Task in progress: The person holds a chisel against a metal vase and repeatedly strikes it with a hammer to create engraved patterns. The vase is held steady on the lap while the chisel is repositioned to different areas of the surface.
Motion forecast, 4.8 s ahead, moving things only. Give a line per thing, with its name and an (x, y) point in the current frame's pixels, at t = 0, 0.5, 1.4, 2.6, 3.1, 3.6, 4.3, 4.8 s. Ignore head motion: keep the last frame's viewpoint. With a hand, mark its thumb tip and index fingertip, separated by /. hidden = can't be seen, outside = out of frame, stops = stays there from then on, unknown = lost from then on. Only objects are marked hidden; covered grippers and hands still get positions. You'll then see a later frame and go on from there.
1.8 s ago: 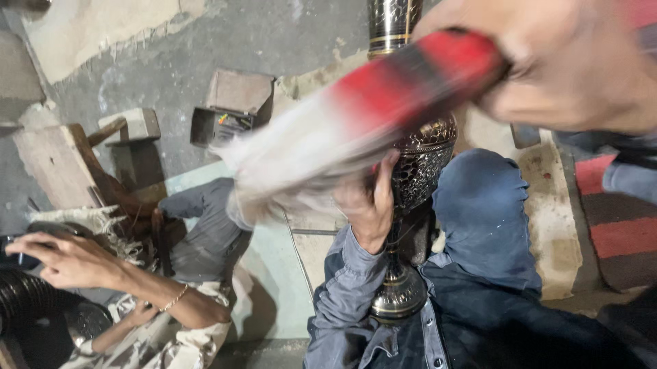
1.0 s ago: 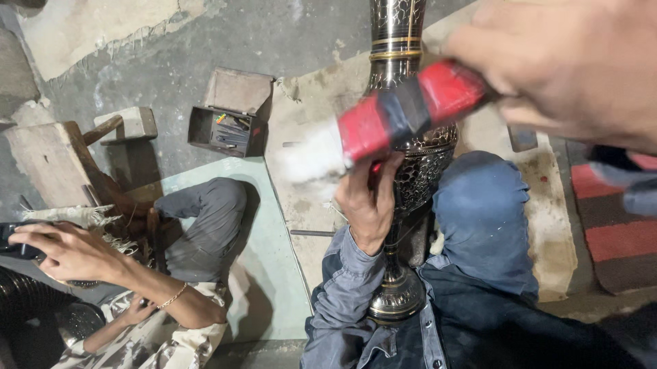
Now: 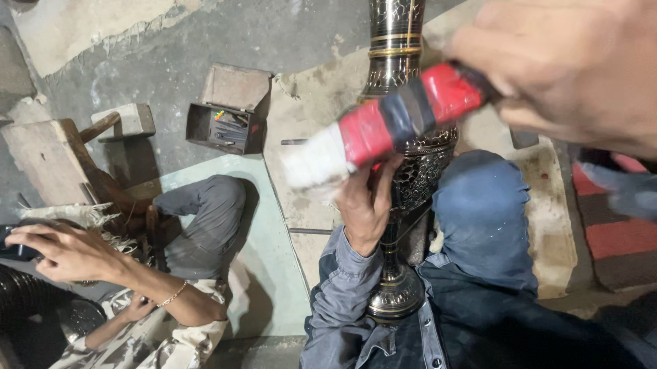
red taped mallet with white cloth tip: (395, 121) (394, 103) (484, 81) (342, 119) (336, 117) (361, 75) (383, 105) (379, 99)
metal chisel with red grip: (376, 167) (377, 163) (339, 143) (355, 169) (357, 171) (356, 169) (363, 173) (362, 173)
left hand: (392, 160)/(382, 148) (396, 155)/(384, 141) (363, 143)/(348, 126) (373, 157)/(354, 151) (376, 157)/(356, 152) (378, 158)/(362, 154) (378, 161)/(373, 153) (380, 161)/(369, 153)
right hand: (464, 103)/(440, 59) (470, 89)/(451, 60) (526, 93)/(549, 72) (444, 82)/(412, 47) (454, 97)/(428, 53) (472, 100)/(422, 61) (482, 86)/(446, 53) (478, 86)/(451, 56)

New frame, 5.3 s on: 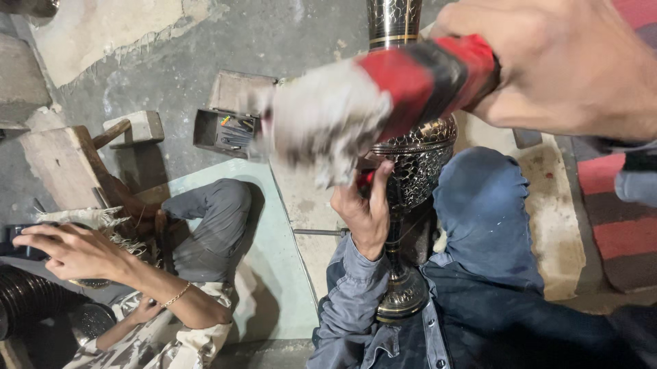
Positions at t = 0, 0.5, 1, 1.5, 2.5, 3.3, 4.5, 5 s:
red taped mallet with white cloth tip: (380, 100) (395, 80) (384, 99) (394, 108) (374, 121) (421, 65) hidden (601, 40)
metal chisel with red grip: (365, 174) (360, 168) (366, 171) (372, 175) (363, 176) (360, 174) (343, 154) (366, 156)
left hand: (385, 165)/(370, 156) (385, 166)/(363, 157) (388, 163)/(369, 158) (391, 163)/(377, 154) (383, 171)/(368, 163) (383, 169)/(365, 161) (368, 163)/(346, 139) (390, 156)/(373, 140)
right hand: (472, 88)/(449, 57) (464, 85)/(450, 57) (470, 86)/(449, 60) (476, 76)/(448, 46) (473, 90)/(430, 67) (458, 115)/(427, 75) (504, 169)/(521, 164) (513, 84)/(516, 44)

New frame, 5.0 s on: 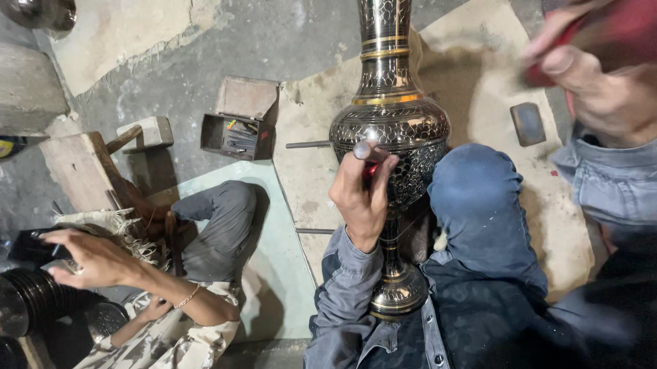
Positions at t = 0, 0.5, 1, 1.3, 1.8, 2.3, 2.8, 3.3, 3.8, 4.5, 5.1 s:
red taped mallet with white cloth tip: (601, 36) (423, 113) (461, 149) (483, 141) (538, 123) (610, 45) outside (583, 33) (606, 31) (614, 35) outside
metal chisel with red grip: (368, 157) (368, 155) (368, 153) (368, 152) (308, 151) (412, 105) (472, 93) (462, 108) (480, 97) (475, 103) (461, 80)
left hand: (393, 157)/(374, 141) (390, 173)/(381, 164) (406, 188)/(391, 166) (400, 171)/(384, 156) (344, 152)/(320, 138) (433, 124)/(415, 83) (463, 124)/(459, 80) (467, 123)/(471, 83) (469, 126)/(476, 78) (473, 125)/(489, 79) (466, 115)/(454, 67)
right hand: (514, 82)/(515, 43) (486, 135)/(451, 72) (547, 120)/(517, 79) (556, 119)/(526, 89) (503, 146)/(505, 128) (544, 99)/(576, 60) (604, 34)/outside (623, 39)/outside (609, 50)/(605, 18) (645, 40)/(649, 10) (655, 0)/outside

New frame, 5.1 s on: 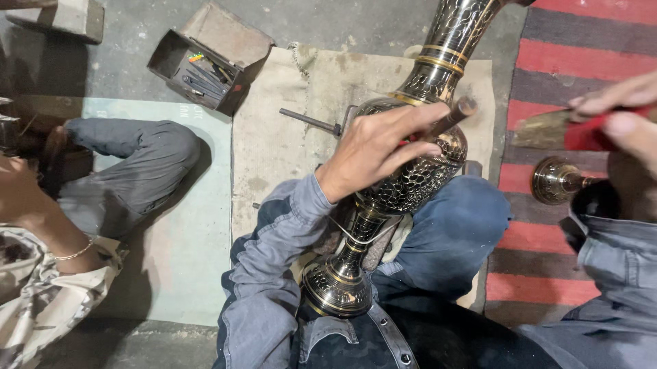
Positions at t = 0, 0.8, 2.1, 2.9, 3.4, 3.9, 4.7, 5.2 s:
red taped mallet with white cloth tip: (580, 131) (648, 88) (543, 133) (520, 85) (504, 79) (575, 88) (509, 95) (602, 92)
metal chisel with red grip: (447, 121) (474, 130) (438, 144) (407, 143) (410, 140) (437, 129) (422, 143) (442, 129)
left hand: (437, 152)/(447, 107) (450, 154)/(467, 115) (440, 155)/(454, 121) (427, 150)/(422, 122) (424, 147)/(424, 111) (428, 151)/(428, 119) (429, 152)/(437, 117) (428, 152)/(436, 119)
right hand: (579, 125)/(577, 111) (597, 97)/(605, 85) (589, 138)/(609, 118) (586, 80)/(574, 59) (543, 94)/(535, 82) (568, 114)/(541, 98) (537, 100)/(539, 86) (544, 104)/(567, 80)

